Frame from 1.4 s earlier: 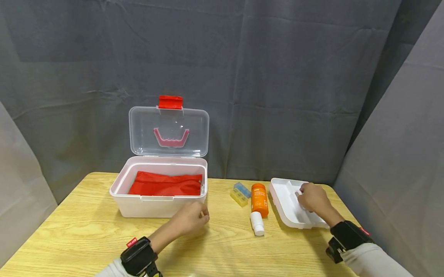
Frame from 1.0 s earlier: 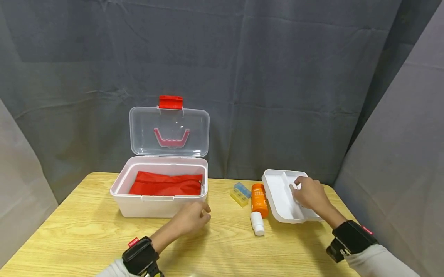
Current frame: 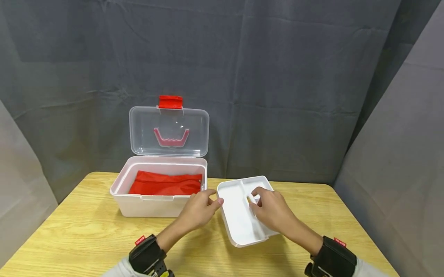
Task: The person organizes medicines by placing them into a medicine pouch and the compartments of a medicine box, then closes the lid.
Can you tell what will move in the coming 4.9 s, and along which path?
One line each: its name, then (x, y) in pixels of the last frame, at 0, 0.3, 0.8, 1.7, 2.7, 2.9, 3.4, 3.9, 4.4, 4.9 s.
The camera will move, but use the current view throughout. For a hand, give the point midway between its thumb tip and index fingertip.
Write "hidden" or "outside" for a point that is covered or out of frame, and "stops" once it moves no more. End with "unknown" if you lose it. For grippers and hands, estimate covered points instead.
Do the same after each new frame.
white compartment tray: (249, 210) (242, 216) (238, 226) (233, 233) stops
left hand: (226, 195) (220, 202) (213, 214) (210, 219) (213, 223) stops
right hand: (257, 199) (249, 205) (242, 213) (234, 221) (235, 223) (234, 224) (234, 223) (238, 215) (256, 187) (264, 184)

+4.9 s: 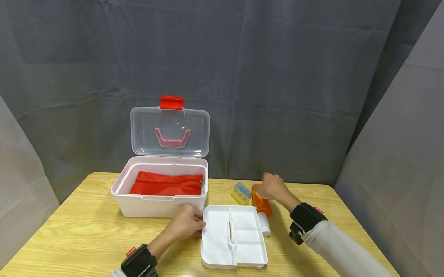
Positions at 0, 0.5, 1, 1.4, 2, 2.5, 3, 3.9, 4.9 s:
orange medicine bottle: (261, 200) (261, 200) (261, 199) (261, 199) (262, 199) (262, 196) (258, 192) (231, 198) (217, 222)
right hand: (264, 185) (267, 193) (266, 194) (265, 193) (267, 193) (266, 189) (262, 186) (236, 191) (221, 209)

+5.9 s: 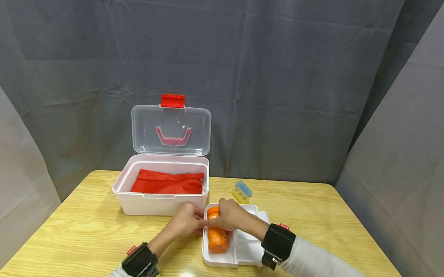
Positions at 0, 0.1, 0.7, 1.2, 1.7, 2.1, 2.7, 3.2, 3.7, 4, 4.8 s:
small white medicine bottle: (264, 216) (264, 216) (264, 216) (264, 216) (264, 216) (264, 216) (264, 216) (264, 216) (264, 216) (272, 222) (273, 222)
right hand: (220, 217) (220, 218) (222, 215) (225, 207) (234, 201) (243, 199) (260, 202) (269, 207) (271, 214) (272, 219) (274, 221)

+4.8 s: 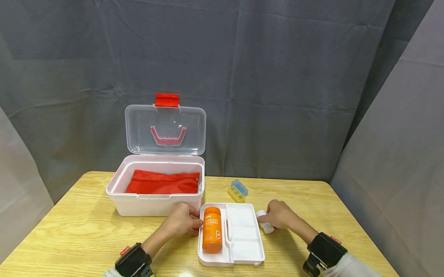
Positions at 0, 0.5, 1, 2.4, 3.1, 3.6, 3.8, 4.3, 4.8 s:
small white medicine bottle: (265, 222) (265, 217) (260, 213) (245, 229) stops
right hand: (269, 219) (269, 213) (262, 208) (249, 229) (248, 231) (246, 231) (246, 231) (246, 230) (245, 225)

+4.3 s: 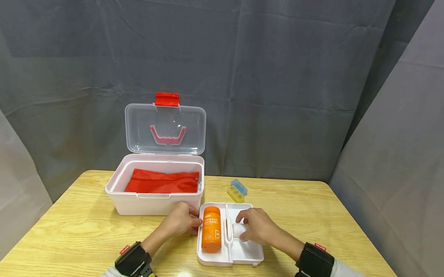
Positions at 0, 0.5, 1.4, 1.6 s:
right hand: (245, 230) (245, 225) (244, 191) (244, 188)

